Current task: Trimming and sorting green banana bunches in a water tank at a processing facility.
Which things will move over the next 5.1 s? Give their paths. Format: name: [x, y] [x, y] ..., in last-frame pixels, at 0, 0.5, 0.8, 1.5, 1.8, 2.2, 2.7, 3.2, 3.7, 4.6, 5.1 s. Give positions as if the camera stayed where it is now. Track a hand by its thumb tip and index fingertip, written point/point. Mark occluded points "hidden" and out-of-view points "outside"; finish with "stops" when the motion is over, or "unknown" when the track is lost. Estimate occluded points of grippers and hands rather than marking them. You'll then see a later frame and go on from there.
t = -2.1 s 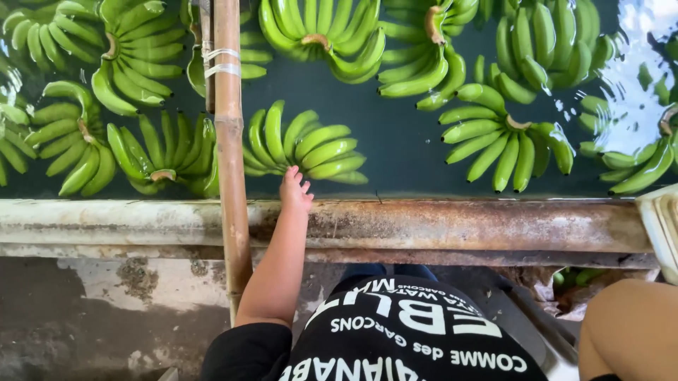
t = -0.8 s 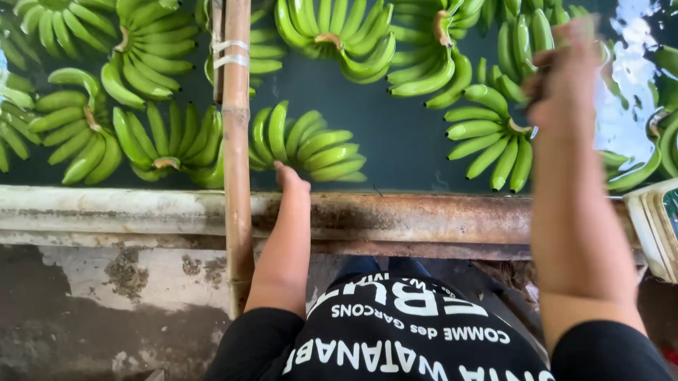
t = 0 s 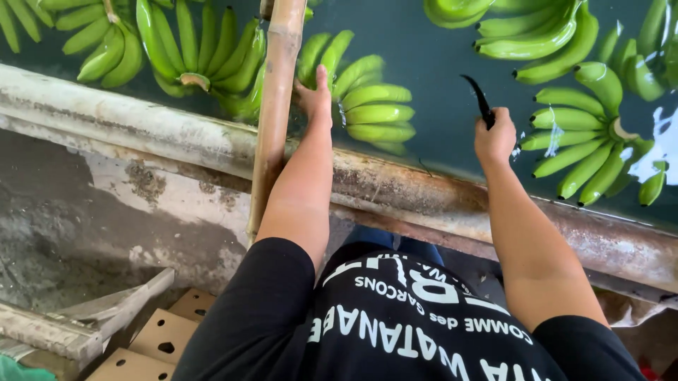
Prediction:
curved black knife: [481, 103] [471, 97] [454, 106] [513, 125] [489, 106] [483, 97] [498, 102] [492, 62] [518, 9] [507, 124] [518, 86]
green banana bunch: [355, 93] [372, 89] [375, 82] [374, 81] [385, 74] [388, 78] [396, 75] [415, 48] [449, 84] [406, 97] [408, 91]
left hand: [323, 68]/[292, 80] [352, 77]/[326, 65] [328, 95]/[352, 97] [349, 83]/[367, 74] [351, 89]/[371, 79] [323, 107]/[344, 97] [324, 111]/[342, 101] [367, 60]/[380, 53] [378, 66]/[389, 77] [391, 125]/[390, 136] [391, 105]/[392, 111]
right hand: [481, 117]/[493, 112] [464, 115]/[472, 110] [441, 116]/[446, 104] [489, 123]/[489, 120] [463, 107]/[465, 95] [469, 84]/[467, 101] [473, 92]/[467, 101] [469, 58]/[468, 67] outside/[487, 12] [494, 127]/[502, 126] [499, 89]/[509, 90]

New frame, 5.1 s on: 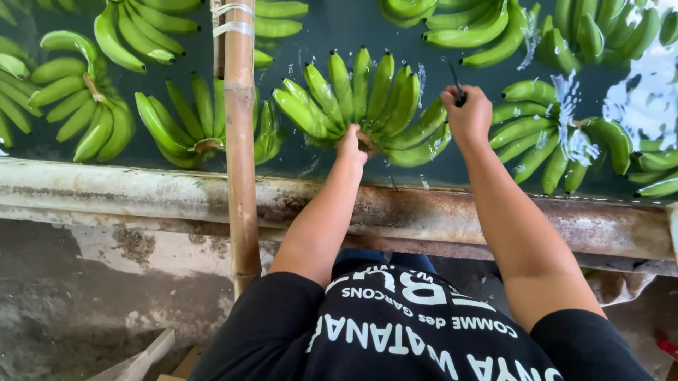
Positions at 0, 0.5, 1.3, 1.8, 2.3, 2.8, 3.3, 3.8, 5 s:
curved black knife: [458, 89] [448, 84] [537, 196] [537, 190] [530, 198] [524, 199] [528, 195] [533, 196] [538, 189]
green banana bunch: [362, 111] [370, 120] [300, 122] [258, 123] [246, 126] [169, 121] stops
green banana bunch: [405, 12] [405, 12] [405, 12] [405, 12] [405, 12] [405, 12] outside [398, 4] [360, 86]
left hand: [357, 124]/[359, 129] [361, 134]/[361, 139] [267, 140]/[271, 147] [343, 158]/[357, 137] [304, 113]/[312, 93] [307, 40]/[305, 29] [381, 48]/[383, 26] [401, 107]/[406, 82] [366, 72]/[361, 92]
right hand: [442, 95]/[451, 94] [436, 98]/[449, 103] [538, 203]/[551, 204] [541, 204]/[546, 201] [534, 204]/[541, 202] [527, 206]/[535, 202] [530, 203]/[538, 197] [534, 204]/[541, 202] [540, 204]/[546, 196]

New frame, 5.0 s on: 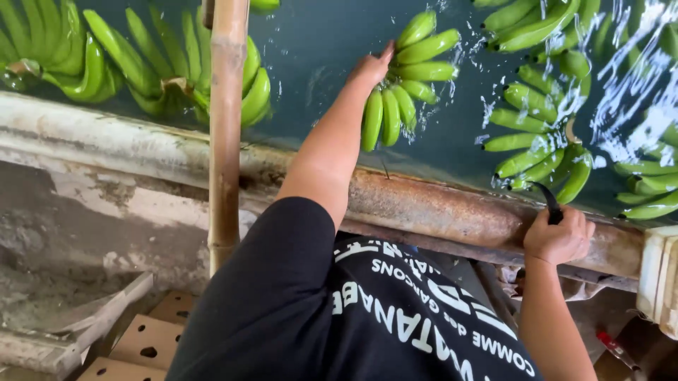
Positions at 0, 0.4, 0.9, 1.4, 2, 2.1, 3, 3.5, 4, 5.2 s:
curved black knife: [549, 202] [549, 203] [554, 202] [558, 204] [495, 134] [493, 131] [437, 108] [350, 89] [344, 87] [388, 144]
green banana bunch: [405, 79] [383, 72] [345, 74] [360, 89] [393, 87] [389, 87] [339, 67] [331, 61] [331, 51] [322, 70]
left hand: [393, 46]/[381, 67] [343, 60]/[365, 75] [305, 70]/[338, 67] [305, 92]/[334, 82] [343, 84]/[367, 73] [342, 82]/[364, 71] [312, 44]/[318, 53] [327, 38]/[322, 50] [333, 39]/[325, 50] [344, 77]/[331, 70]
right hand: [548, 217]/[556, 211] [548, 219]/[556, 214] [554, 218]/[560, 213] [557, 217]/[562, 215] [476, 135]/[470, 139] [464, 131]/[462, 133] [436, 96]/[430, 98] [352, 92]/[347, 57] [345, 89]/[344, 57] [380, 146]/[401, 138]

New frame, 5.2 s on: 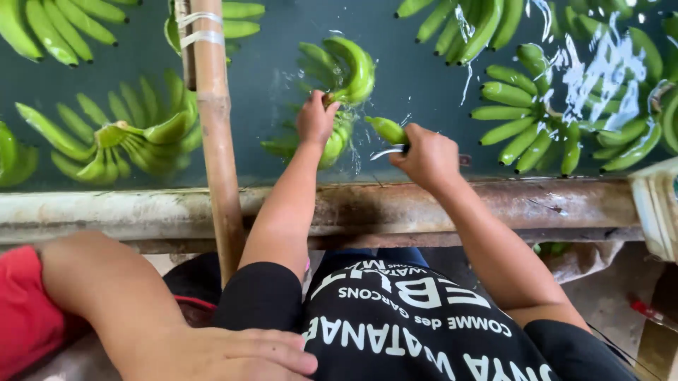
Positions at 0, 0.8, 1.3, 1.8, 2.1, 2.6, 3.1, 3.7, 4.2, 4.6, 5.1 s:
curved black knife: [400, 150] [600, 331] [616, 380] [567, 230] [515, 185] [514, 191] [511, 190] [509, 187] [508, 188] [506, 183] [503, 187]
green banana bunch: [326, 97] [304, 108] [297, 115] [318, 100] [295, 119] [295, 121] [300, 120] [303, 120] [306, 121] [301, 119] [299, 117]
single green banana: [388, 130] [581, 276] [615, 328] hidden hidden hidden hidden hidden hidden hidden hidden
left hand: [341, 102]/[328, 99] [328, 130]/[317, 116] [327, 136]/[313, 124] [313, 135]/[297, 122] [313, 134]/[301, 122] [318, 132]/[309, 123] [319, 133]/[310, 123] [319, 134]/[312, 126] [318, 134]/[309, 131] [313, 132]/[305, 131] [315, 139]/[304, 127]
right hand: [394, 153]/[411, 142] [588, 287]/[583, 288] [631, 330]/[625, 345] [550, 230]/[562, 234] [505, 182]/[516, 170] [509, 187]/[514, 180] [507, 184]/[512, 177] [506, 180]/[509, 174] [505, 182]/[508, 179] [504, 182]/[508, 175] [499, 183]/[504, 176]

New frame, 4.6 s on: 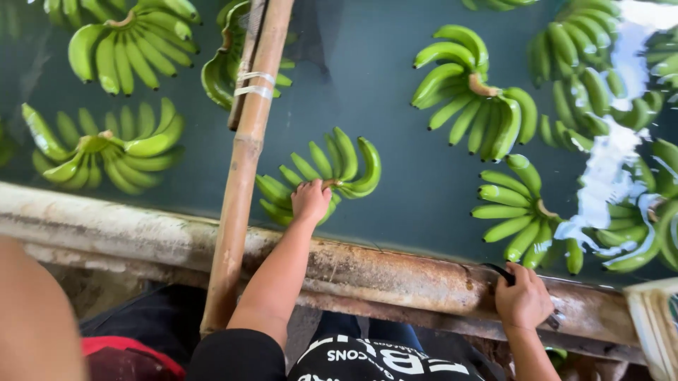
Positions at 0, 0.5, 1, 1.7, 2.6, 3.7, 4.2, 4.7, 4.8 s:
curved black knife: [509, 277] [505, 281] [507, 281] [539, 284] [537, 278] [532, 275] [535, 280] stops
green banana bunch: [320, 177] [317, 175] [321, 171] [297, 172] [241, 139] stops
green banana bunch: [475, 91] [475, 91] [475, 91] [475, 91] [453, 129] [401, 158] [416, 140] [426, 145] [423, 153]
left hand: [329, 191]/[322, 189] [329, 198]/[322, 185] [331, 196]/[325, 182] [332, 167]/[333, 155] [445, 150]/[449, 140] [391, 132]/[395, 138] [401, 122]/[402, 127] [433, 164]/[425, 168] [426, 173]/[418, 176]
right hand: [507, 276]/[511, 270] [501, 276]/[507, 270] [505, 276]/[508, 273] [534, 280]/[540, 277] [534, 274]/[539, 270] stops

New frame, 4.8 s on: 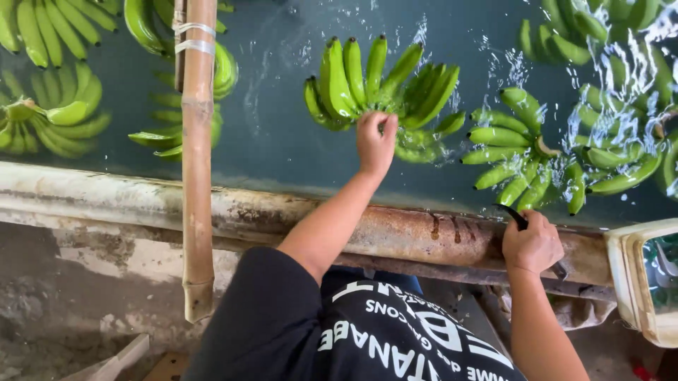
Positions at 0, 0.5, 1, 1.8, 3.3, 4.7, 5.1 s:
curved black knife: [521, 222] [512, 229] [471, 65] [490, 123] hidden [503, 152] [481, 165]
green banana bunch: [383, 97] [380, 115] [376, 119] [363, 129] [255, 119] stops
green banana bunch: [523, 151] [523, 151] [523, 151] [523, 151] [479, 112] [394, 104] [391, 101]
left hand: [396, 118]/[388, 122] [365, 103]/[369, 109] [367, 108]/[372, 113] [372, 102]/[368, 103] [416, 120]/[417, 110] [340, 96]/[371, 89] [339, 96]/[365, 94]
right hand: [515, 219]/[523, 216] [507, 227]/[515, 222] [445, 71]/[464, 56] [475, 122]/[487, 116] [478, 142]/[485, 143] [499, 154]/[504, 158] [497, 126]/[492, 130]

